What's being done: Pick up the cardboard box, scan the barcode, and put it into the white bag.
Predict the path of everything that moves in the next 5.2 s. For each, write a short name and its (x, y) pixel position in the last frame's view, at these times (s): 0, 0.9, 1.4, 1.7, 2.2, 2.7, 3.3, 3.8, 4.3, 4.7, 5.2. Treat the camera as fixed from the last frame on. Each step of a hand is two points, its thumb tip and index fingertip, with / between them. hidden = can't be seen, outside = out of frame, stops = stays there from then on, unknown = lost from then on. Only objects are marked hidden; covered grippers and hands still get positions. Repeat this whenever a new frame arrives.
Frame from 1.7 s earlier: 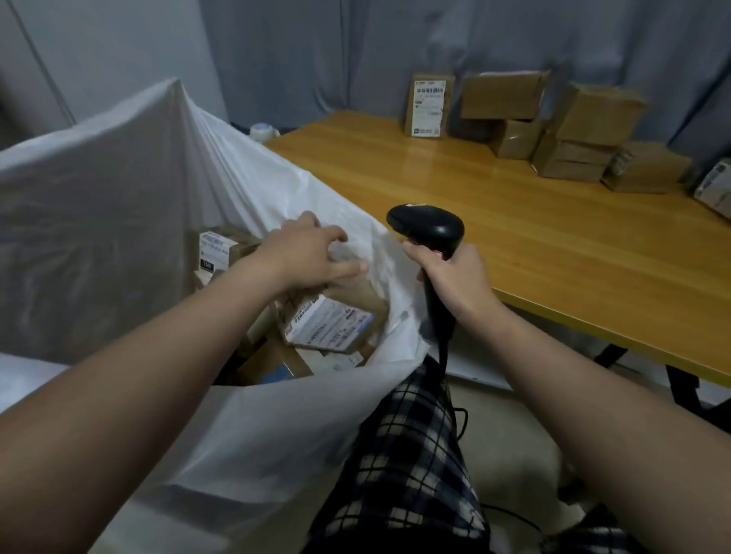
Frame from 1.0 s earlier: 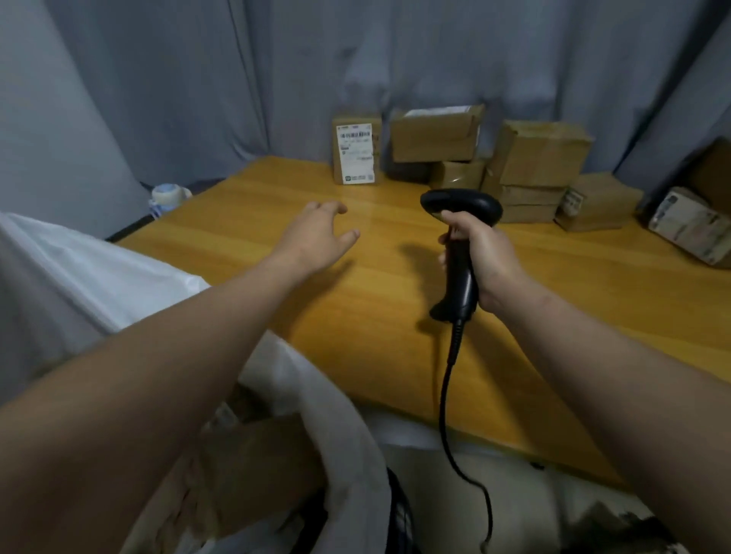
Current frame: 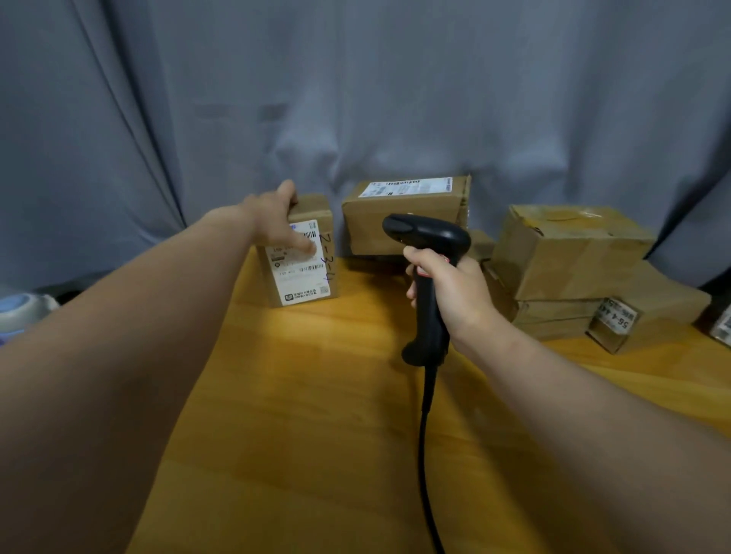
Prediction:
cardboard box with large white label: (298, 251) outside outside outside outside outside hidden hidden hidden hidden hidden
left hand: (314, 250)/(294, 208) outside outside outside outside outside unknown

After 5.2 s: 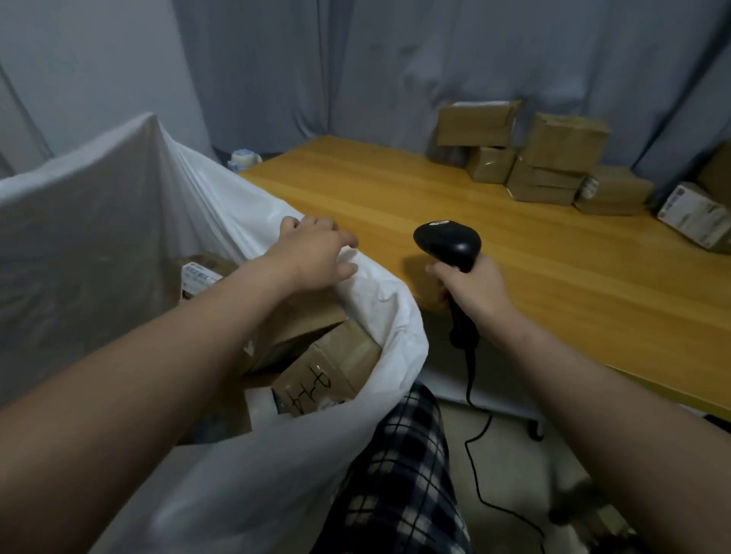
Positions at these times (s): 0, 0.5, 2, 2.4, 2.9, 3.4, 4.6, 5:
black barcode scanner: (455, 263) (610, 239) (667, 221) (663, 278) (644, 260) (709, 297) (693, 321) (602, 303)
small box wrapped in glossy yellow tape: (565, 143) (565, 143) (568, 206) (563, 269) (553, 268) (592, 251) (577, 257) (508, 247)
left hand: (360, 260)/(358, 237) (501, 220)/(501, 200) (549, 244)/(550, 174) (557, 242)/(555, 237) (562, 248)/(495, 243) (599, 267)/(567, 192) (572, 268)/(554, 206) (512, 252)/(468, 189)
right hand: (429, 267)/(440, 277) (581, 224)/(581, 235) (645, 203)/(641, 213) (631, 261)/(630, 267) (603, 249)/(613, 247) (669, 277)/(672, 294) (648, 314)/(657, 332) (561, 301)/(570, 303)

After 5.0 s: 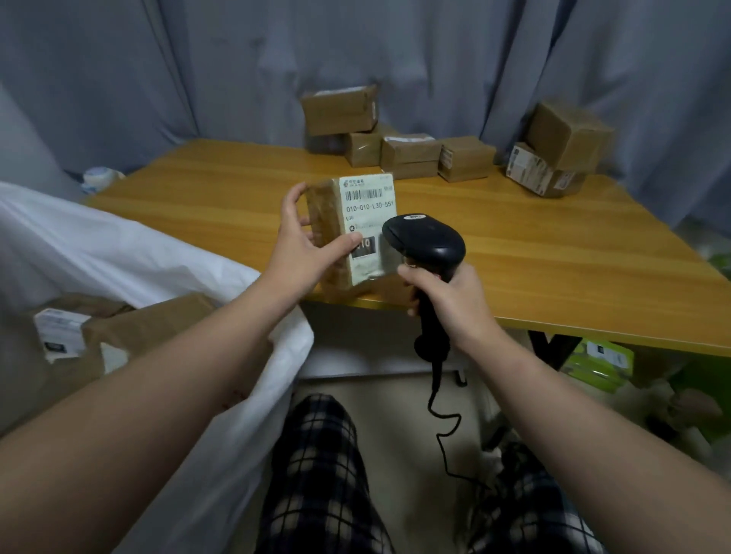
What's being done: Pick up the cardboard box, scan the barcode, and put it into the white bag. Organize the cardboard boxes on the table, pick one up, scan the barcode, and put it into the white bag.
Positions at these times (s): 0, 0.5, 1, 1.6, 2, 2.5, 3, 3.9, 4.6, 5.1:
black barcode scanner: (428, 265) (253, 305) (280, 285) (295, 307) (276, 304) (296, 313) (347, 291) (605, 191) (580, 218) (581, 229)
small box wrapped in glossy yellow tape: (353, 231) (74, 258) (180, 263) (123, 365) (164, 376) (179, 377) hidden hidden hidden hidden
large white bag: (131, 366) outside outside outside outside (33, 446) (1, 472) hidden hidden hidden
left hand: (357, 234)/(308, 183) (64, 243)/(10, 194) (175, 258)/(135, 194) (148, 356)/(154, 302) (208, 323)/(194, 333) (235, 343)/(224, 319) (241, 323)/(243, 293) (518, 186)/(502, 174) (530, 186)/(507, 193) (534, 120)/(515, 150)
right hand: (399, 270)/(405, 271) (242, 325)/(255, 306) (289, 306)/(289, 292) (313, 323)/(313, 309) (288, 311)/(299, 313) (279, 340)/(288, 327) (334, 297)/(349, 294) (574, 188)/(572, 206) (569, 223)/(590, 231) (576, 106)/(574, 135)

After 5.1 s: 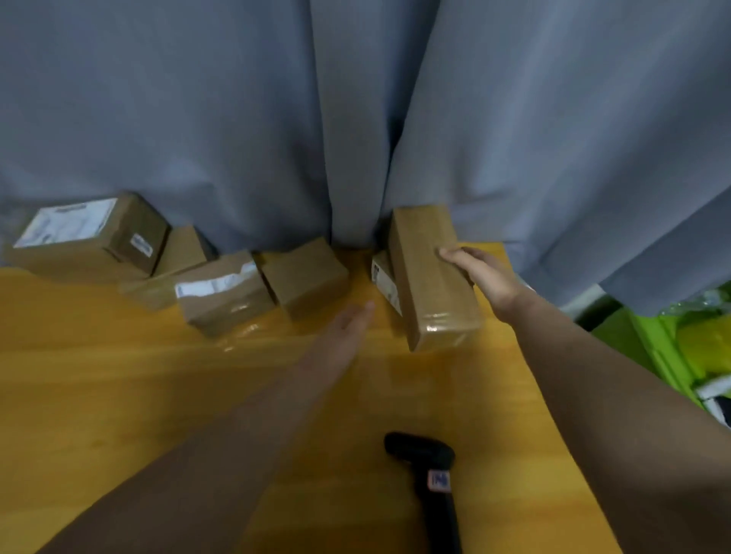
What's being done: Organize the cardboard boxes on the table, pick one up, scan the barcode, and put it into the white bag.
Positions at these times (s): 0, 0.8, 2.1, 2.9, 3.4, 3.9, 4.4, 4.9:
black barcode scanner: (432, 480) (432, 480) (432, 480) (432, 480) (432, 480) (432, 480) (351, 508) outside
long cardboard box with fragile sticker: (434, 276) (304, 402) (217, 490) stops
cardboard box with two printed labels: (387, 281) (338, 429) hidden (124, 545) stops
small cardboard box with pale yellow label: (306, 278) (265, 316) (232, 367) (232, 367) (291, 439) (285, 443) stops
small cardboard box with white strip: (225, 294) (225, 294) (198, 311) (204, 398) (211, 381) stops
small plain cardboard box: (169, 268) (169, 268) (171, 269) (129, 348) (110, 352) stops
oblong cardboard box with white shipping label: (91, 238) (91, 238) (97, 234) outside (29, 472) (40, 486) stops
left hand: (372, 299)/(362, 306) (263, 401)/(274, 410) (105, 264)/(103, 197) (19, 378)/outside (37, 490)/outside outside outside outside
right hand: (435, 250)/(444, 257) (289, 401)/(323, 395) (162, 265)/(176, 233) (160, 378)/(149, 338) (241, 455)/(255, 380) (347, 497)/(350, 453) (331, 522)/(368, 461) outside

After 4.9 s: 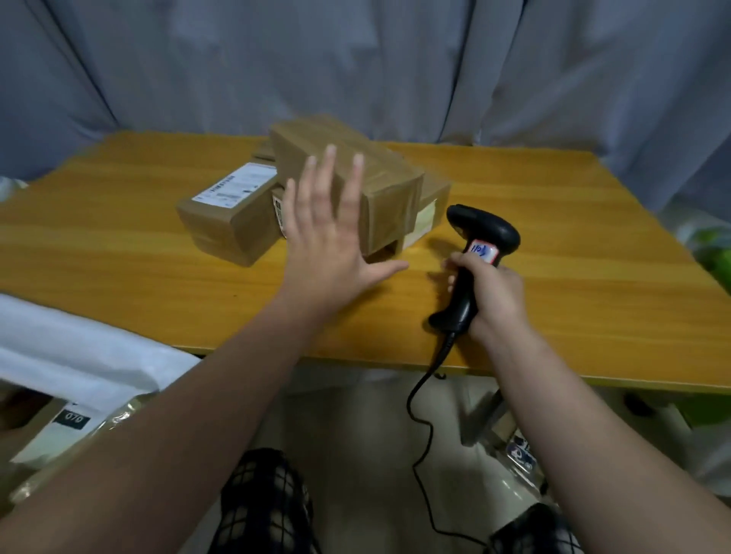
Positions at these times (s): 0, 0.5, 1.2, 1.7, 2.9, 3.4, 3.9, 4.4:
black barcode scanner: (476, 257) (508, 273) (576, 533) (577, 525) (525, 342) (613, 355) (640, 447) (652, 532)
long cardboard box with fragile sticker: (348, 180) (358, 176) (433, 277) (428, 292) (430, 317) (453, 307) (465, 317) (467, 313)
left hand: (410, 256)/(349, 152) (350, 258)/(352, 173) (448, 359)/(363, 282) (416, 360)/(399, 305) (427, 295)/(399, 268) (432, 313)/(387, 250) (389, 276)/(378, 277) (443, 298)/(408, 247)
right hand: (447, 259)/(457, 257) (464, 222)/(455, 229) (486, 378)/(492, 345) (486, 385)/(491, 367) (502, 325)/(496, 294) (533, 296)/(529, 283) (543, 339)/(521, 324) (536, 385)/(545, 393)

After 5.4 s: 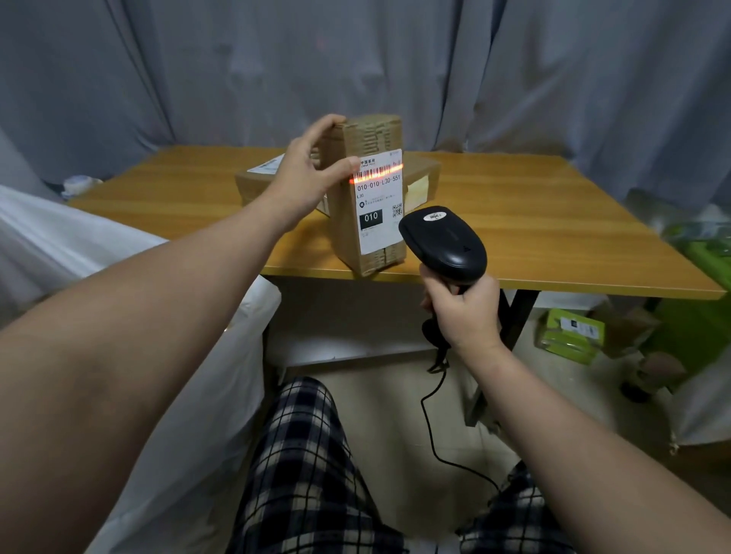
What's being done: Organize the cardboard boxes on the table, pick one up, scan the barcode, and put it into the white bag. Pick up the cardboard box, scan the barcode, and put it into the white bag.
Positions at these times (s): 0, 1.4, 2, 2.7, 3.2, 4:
black barcode scanner: (445, 263) (266, 246) (269, 275) (235, 274) (241, 272) (266, 261)
long cardboard box with fragile sticker: (368, 194) (74, 272) (124, 254) outside (27, 330) (61, 304)
large white bag: (126, 354) outside outside outside outside outside
left hand: (357, 158)/(346, 121) (78, 210)/(40, 160) (137, 244)/(107, 199) (87, 296)/(92, 257) (146, 305)/(132, 270) (163, 293)/(158, 260)
right hand: (424, 265)/(425, 282) (238, 276)/(249, 260) (244, 305)/(251, 287) (229, 303)/(226, 294) (234, 296)/(237, 288) (248, 273)/(257, 272)

